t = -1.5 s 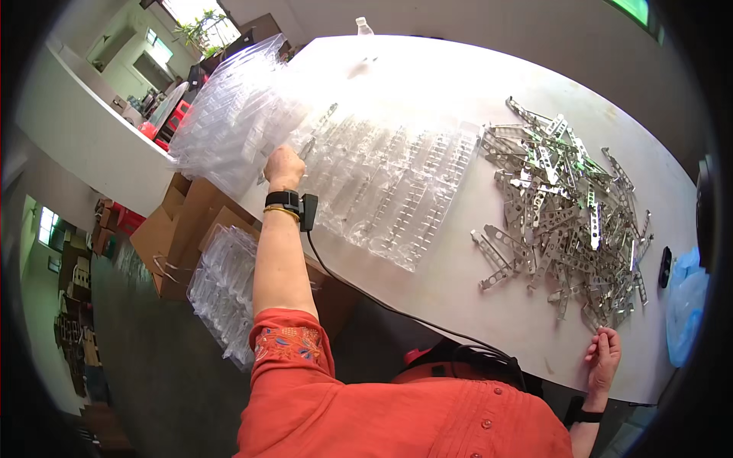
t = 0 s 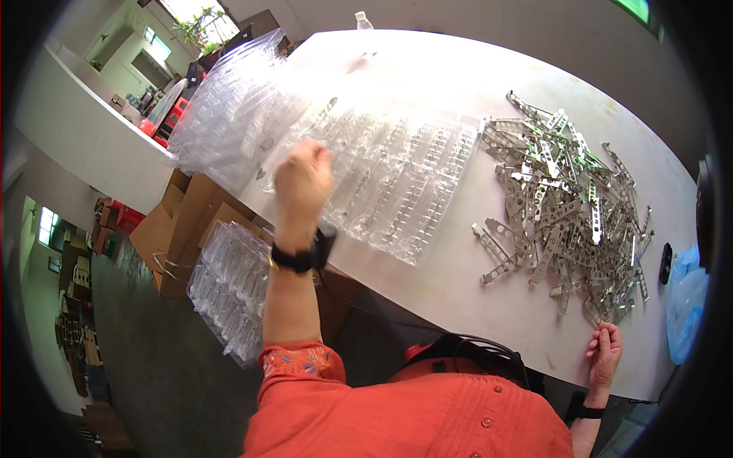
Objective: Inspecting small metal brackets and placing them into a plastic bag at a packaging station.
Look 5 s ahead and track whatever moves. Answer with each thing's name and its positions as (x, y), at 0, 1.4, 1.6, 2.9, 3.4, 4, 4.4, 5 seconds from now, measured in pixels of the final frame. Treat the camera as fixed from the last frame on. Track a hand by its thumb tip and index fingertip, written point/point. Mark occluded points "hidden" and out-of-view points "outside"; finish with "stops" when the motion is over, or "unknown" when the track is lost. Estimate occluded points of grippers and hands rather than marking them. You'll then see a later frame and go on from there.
left hand: (331, 155)/(326, 156) outside outside outside (548, 436)/(560, 412) outside (578, 423)/(564, 412) (527, 356)/(550, 313)

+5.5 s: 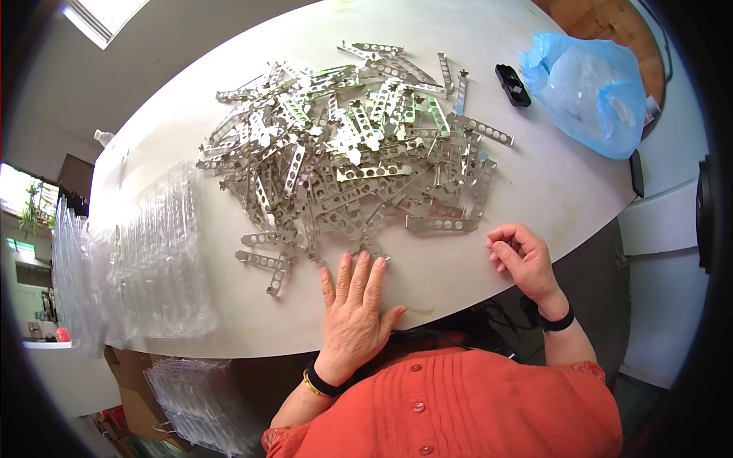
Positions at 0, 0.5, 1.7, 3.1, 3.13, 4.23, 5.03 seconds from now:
perforated metal bracket: hidden hidden hidden (422, 279) (419, 282) (403, 282) (402, 282)
left hand: (400, 308)/(380, 261) (397, 302)/(376, 262) (397, 298)/(381, 261) (379, 294)/(365, 263) (377, 294)/(367, 265) (357, 294)/(356, 271) (357, 294)/(355, 272)
right hand: (498, 244)/(492, 237) (438, 260)/(428, 227) (408, 243)/(402, 224) (486, 281)/(477, 269) (480, 281)/(471, 271) (447, 275)/(437, 260) (447, 275)/(438, 261)

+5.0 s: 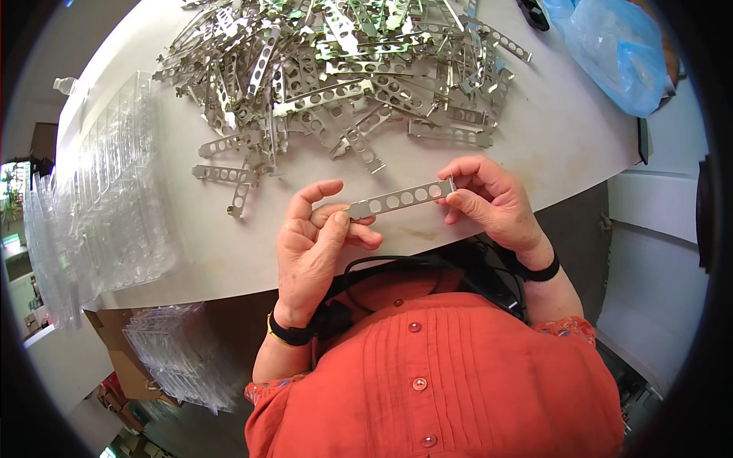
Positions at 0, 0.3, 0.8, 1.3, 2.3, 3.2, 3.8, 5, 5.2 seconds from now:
perforated metal bracket: (400, 199) (401, 199) (402, 198) (400, 198) (413, 188) (415, 189) (407, 209) (404, 204) (404, 204)
left hand: (342, 214)/(339, 185) (342, 213)/(339, 185) (343, 212)/(341, 184) (341, 213)/(340, 185) outside outside (359, 230)/(360, 206) (347, 214)/(356, 194) (346, 213)/(355, 193)
right hand: (455, 194)/(444, 177) (455, 195)/(444, 177) (455, 194)/(445, 176) (455, 195)/(444, 176) (464, 193)/(454, 170) (467, 192)/(457, 169) (460, 209)/(449, 184) (465, 193)/(451, 178) (465, 193)/(451, 178)

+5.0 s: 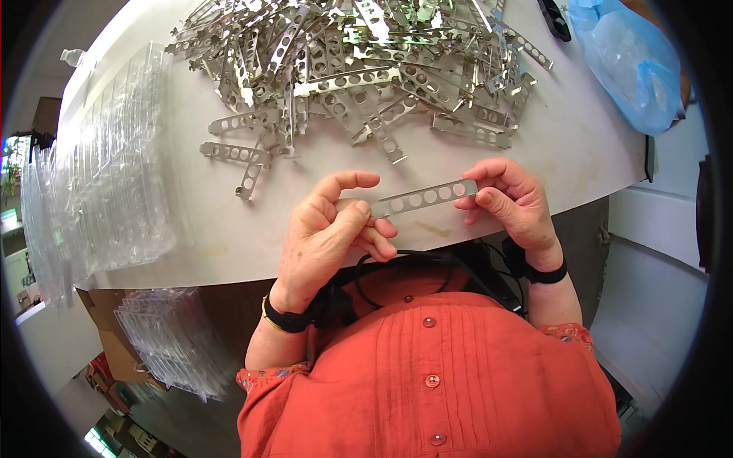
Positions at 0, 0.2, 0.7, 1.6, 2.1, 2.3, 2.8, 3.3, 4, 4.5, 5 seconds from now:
perforated metal bracket: (421, 198) (421, 198) (422, 198) (429, 199) (438, 204) (443, 203) (424, 212) (407, 207) (409, 201) stops
left hand: (363, 204)/(372, 183) (363, 202)/(371, 182) (364, 203)/(370, 180) (372, 200)/(376, 180) (435, 239)/(434, 209) (437, 251)/(439, 220) (390, 227)/(403, 221) (370, 213)/(375, 204) stops
right hand: (483, 192)/(469, 175) (483, 192)/(469, 175) (483, 193)/(469, 176) (487, 197)/(479, 181) (460, 244)/(459, 228) (432, 256)/(434, 241) (455, 217)/(452, 189) (448, 208)/(444, 191) (475, 145)/(473, 105) (473, 118)/(464, 104) (474, 106)/(468, 101)

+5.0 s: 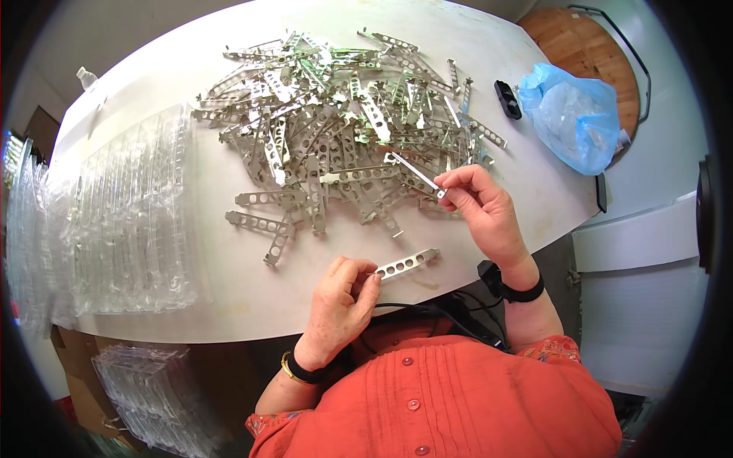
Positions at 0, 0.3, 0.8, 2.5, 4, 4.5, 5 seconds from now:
perforated metal bracket: (416, 173) (434, 175) (410, 249) (401, 242) (423, 262) (415, 250) (400, 245)
left hand: (377, 279)/(375, 272) (374, 276)/(370, 271) (351, 252)/(357, 246) (354, 245)/(356, 253) (398, 278)/(408, 269) (368, 257)/(380, 260) (361, 249)/(360, 251)
right hand: (452, 190)/(447, 186) (480, 186)/(472, 183) (460, 237)/(452, 238) (449, 228)/(441, 222) (452, 270)/(450, 248) (467, 219)/(452, 218) (446, 226)/(440, 226)

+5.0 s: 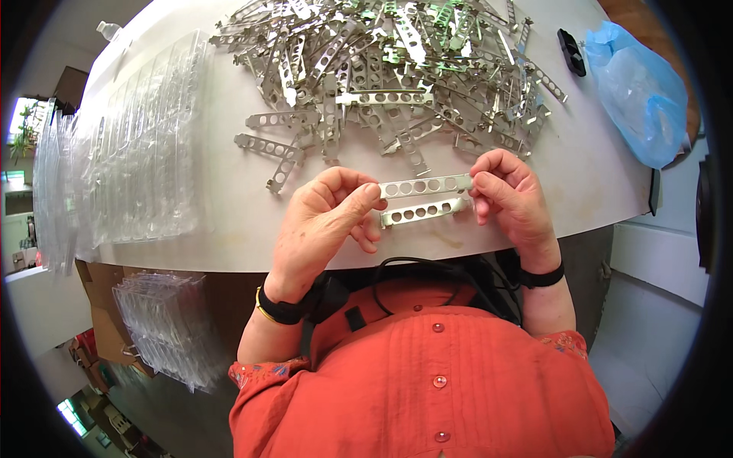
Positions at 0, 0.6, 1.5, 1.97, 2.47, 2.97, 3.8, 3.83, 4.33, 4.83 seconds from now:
perforated metal bracket: (424, 185) (422, 186) (444, 211) (464, 239) (457, 222) (483, 206) (512, 226) (514, 227) (496, 216) (493, 215)
left hand: (374, 184)/(376, 186) (368, 182)/(378, 187) (399, 230)/(407, 215) (443, 257)/(433, 257) (444, 239)/(439, 246) (386, 202)/(387, 202) (465, 243)/(460, 237) (465, 243)/(459, 235) (452, 246)/(441, 230) (451, 243)/(440, 232)
right hand: (483, 174)/(476, 172) (481, 174)/(476, 171) (502, 184)/(497, 176) (510, 200)/(505, 189) (477, 221)/(467, 219) (494, 199)/(490, 212) (523, 225)/(512, 211) (521, 225)/(508, 208) (507, 226)/(491, 199) (503, 222)/(486, 200)

